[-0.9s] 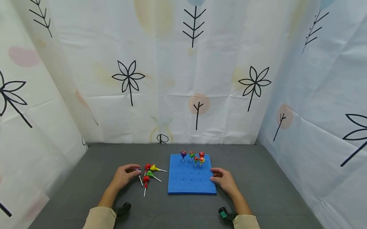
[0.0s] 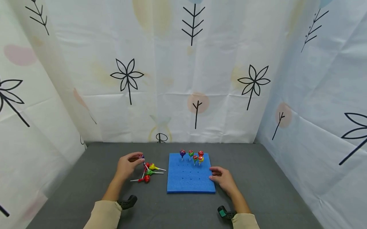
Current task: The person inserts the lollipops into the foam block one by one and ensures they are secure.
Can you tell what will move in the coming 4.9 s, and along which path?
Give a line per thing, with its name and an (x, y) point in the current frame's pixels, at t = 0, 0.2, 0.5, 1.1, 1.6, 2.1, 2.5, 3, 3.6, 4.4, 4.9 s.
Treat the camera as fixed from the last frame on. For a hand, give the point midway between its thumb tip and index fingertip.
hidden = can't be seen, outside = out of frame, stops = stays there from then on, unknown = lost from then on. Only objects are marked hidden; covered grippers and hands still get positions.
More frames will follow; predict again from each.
purple lollipop: (143, 158) (147, 155) (151, 155) (164, 156) (172, 159) (176, 158) (181, 157) (183, 157) (186, 158) stops
left hand: (141, 158) (146, 155) (151, 155) (164, 156) (171, 159) (176, 158) (180, 157) (183, 157) stops

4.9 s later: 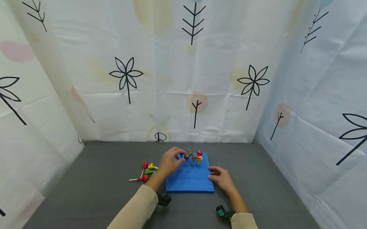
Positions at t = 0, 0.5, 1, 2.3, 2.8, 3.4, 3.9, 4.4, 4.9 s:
red lollipop: (144, 178) (144, 178) (144, 178) (144, 178) (145, 177) (147, 178) (151, 173) (155, 169) (158, 168)
left hand: (184, 158) (176, 162) (170, 169) (150, 178) (148, 180) (149, 181) (153, 175) (157, 172) (159, 170)

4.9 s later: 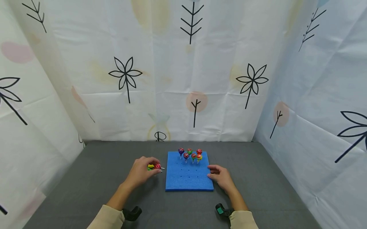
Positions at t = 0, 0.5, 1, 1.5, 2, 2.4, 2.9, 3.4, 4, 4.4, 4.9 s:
red lollipop: (158, 167) (164, 164) (171, 162) (176, 161) (176, 162) (177, 162) (181, 161) (183, 162) stops
left hand: (159, 169) (164, 166) (172, 162) (177, 161) (177, 162) (178, 162) (182, 161) (183, 162) (182, 162) (178, 163) (171, 165)

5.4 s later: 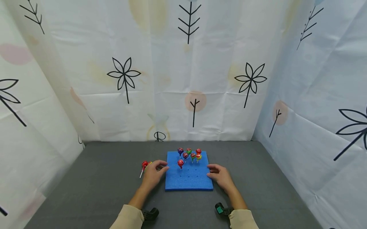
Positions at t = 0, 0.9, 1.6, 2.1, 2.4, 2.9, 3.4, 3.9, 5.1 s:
left hand: (167, 166) (162, 166) (158, 166) (152, 164) (149, 163) (145, 163) stops

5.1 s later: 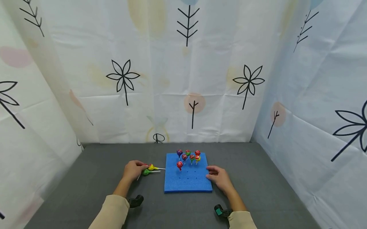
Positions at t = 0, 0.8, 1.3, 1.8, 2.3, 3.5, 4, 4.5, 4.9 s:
red lollipop: (140, 165) (143, 160) (147, 156) (153, 154) (159, 152) (177, 160) (183, 164) (186, 166) (186, 165)
left hand: (144, 167) (143, 160) (148, 155) (152, 153) (158, 152) (178, 161) (183, 164) (186, 167) (186, 167)

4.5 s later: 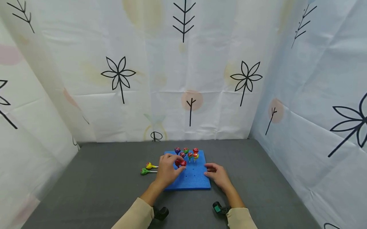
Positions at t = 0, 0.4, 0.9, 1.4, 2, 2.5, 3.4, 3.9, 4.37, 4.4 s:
left hand: (184, 165) (184, 165) (185, 165) (186, 163) (186, 163) (186, 163) (179, 162) (171, 166) (161, 166) (161, 166)

